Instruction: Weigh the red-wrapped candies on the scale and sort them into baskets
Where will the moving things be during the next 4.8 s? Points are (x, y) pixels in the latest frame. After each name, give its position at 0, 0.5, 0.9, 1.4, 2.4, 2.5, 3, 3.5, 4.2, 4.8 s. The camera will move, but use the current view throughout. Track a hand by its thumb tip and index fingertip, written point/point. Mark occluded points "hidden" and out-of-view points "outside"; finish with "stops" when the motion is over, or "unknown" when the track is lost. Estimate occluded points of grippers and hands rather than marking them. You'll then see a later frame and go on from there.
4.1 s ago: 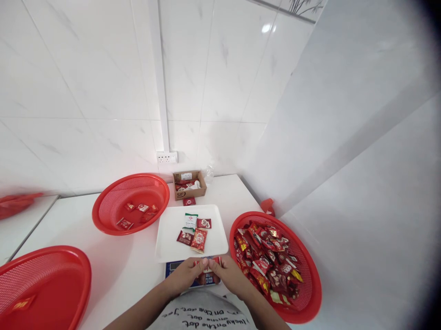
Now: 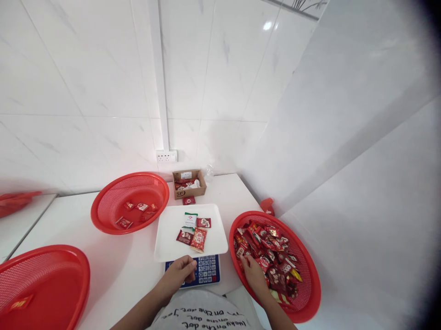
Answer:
small orange-red candy: (240, 254) (218, 260) (206, 266) (204, 265) (210, 233) (214, 233) (207, 231) (202, 229) (200, 224) (200, 224)
left hand: (198, 260)/(192, 271) (207, 262)/(206, 267) (206, 261)/(200, 271) (210, 269)/(204, 275) (200, 266)/(194, 272) (198, 265)/(193, 272) (197, 266)/(193, 273) (196, 270)/(191, 279) (205, 256)/(205, 238) (154, 239)/(149, 225)
right hand: (241, 255)/(241, 262) (221, 249)/(219, 256) (208, 260)/(207, 265) (208, 265)/(212, 273) (215, 230)/(216, 236) (220, 230)/(220, 236) (257, 246)/(257, 246) (213, 219)/(212, 216) (228, 263)/(224, 247) (228, 261)/(228, 242)

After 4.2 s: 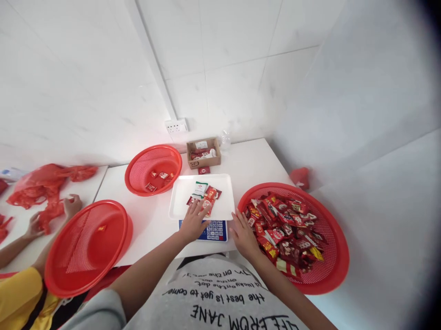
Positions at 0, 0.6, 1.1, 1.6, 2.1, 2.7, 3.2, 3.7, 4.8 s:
small red plastic basket: (154, 170) (154, 170) (154, 170) (155, 174) (139, 193) (130, 178) (150, 180) hidden (150, 172)
left hand: (208, 220)/(210, 205) (167, 203)/(163, 191) (134, 192)/(121, 196) (133, 189)/(118, 185) (112, 201)/(102, 189) (120, 207)/(128, 195) (130, 199)/(132, 193) unknown

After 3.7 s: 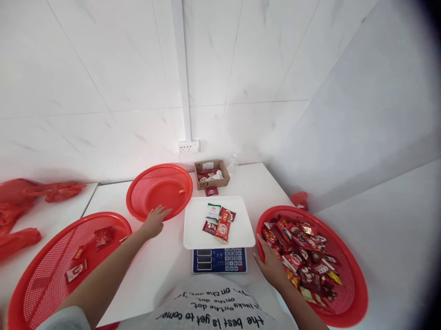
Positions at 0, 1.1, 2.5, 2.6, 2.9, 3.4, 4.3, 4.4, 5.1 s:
white and green packet: (214, 211) (214, 209) (164, 199) (162, 199) (153, 206) stops
orange-red snack packet: (223, 230) (222, 227) (172, 193) (169, 197) (170, 201) stops
dark red packet with white logo: (229, 215) (229, 215) (229, 215) (229, 215) (229, 215) (229, 215) (233, 213) (233, 213) (195, 212)
small orange-red candy: (225, 215) (225, 215) (225, 215) (225, 215) (225, 215) (225, 215) (247, 221) (247, 220) (207, 208)

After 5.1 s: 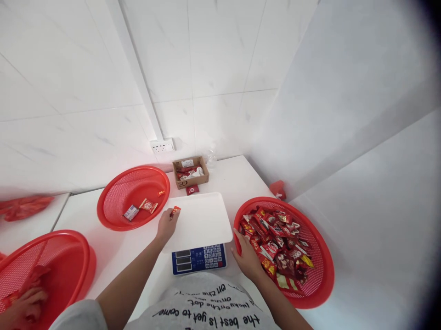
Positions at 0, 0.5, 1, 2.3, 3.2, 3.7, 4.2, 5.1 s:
dark red packet with white logo: (172, 214) (143, 222) (139, 220) hidden hidden hidden hidden hidden
small orange-red candy: (176, 211) (149, 215) (128, 218) hidden hidden hidden hidden hidden
left hand: (183, 211)/(180, 217) (141, 206)/(142, 213) (133, 210)/(139, 213) (159, 223)/(158, 225) (139, 225)/(137, 224) (162, 227)/(161, 228) (170, 233)/(170, 234) (192, 261)/(194, 255)
right hand: (234, 248)/(233, 229) (234, 247)/(234, 229) (234, 247)/(234, 230) (243, 239)/(240, 234) (243, 244)/(242, 234) (245, 251)/(238, 244) (239, 244)/(239, 238) (193, 254)/(195, 248)

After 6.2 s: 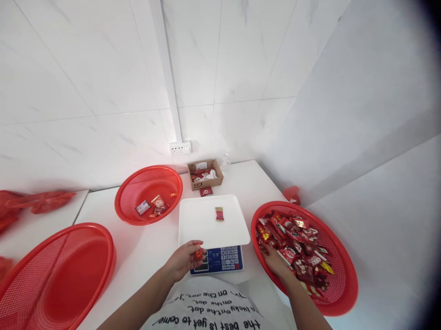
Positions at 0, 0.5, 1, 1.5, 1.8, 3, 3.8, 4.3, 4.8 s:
red candy with white dots: hidden hidden hidden hidden hidden hidden (262, 239) (250, 227) (216, 226)

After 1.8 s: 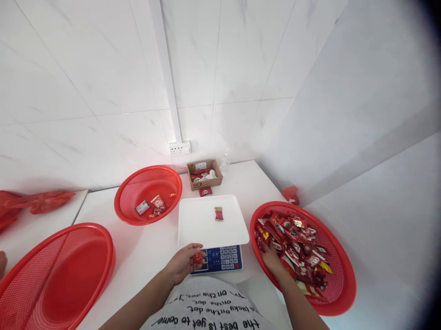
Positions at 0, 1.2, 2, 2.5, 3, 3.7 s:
tiny orange candy: (198, 258) (197, 257) (197, 258) (197, 257) (200, 251) (202, 212)
red candy with white dots: hidden hidden (261, 238) (249, 226) (216, 226) (216, 226)
small orange-red candy: hidden hidden hidden hidden (236, 236) (214, 256)
left hand: (200, 249)/(201, 247) (199, 248)/(199, 245) (202, 249)/(201, 247) (200, 248)/(199, 246) (202, 244)/(200, 240) (215, 253)/(215, 255)

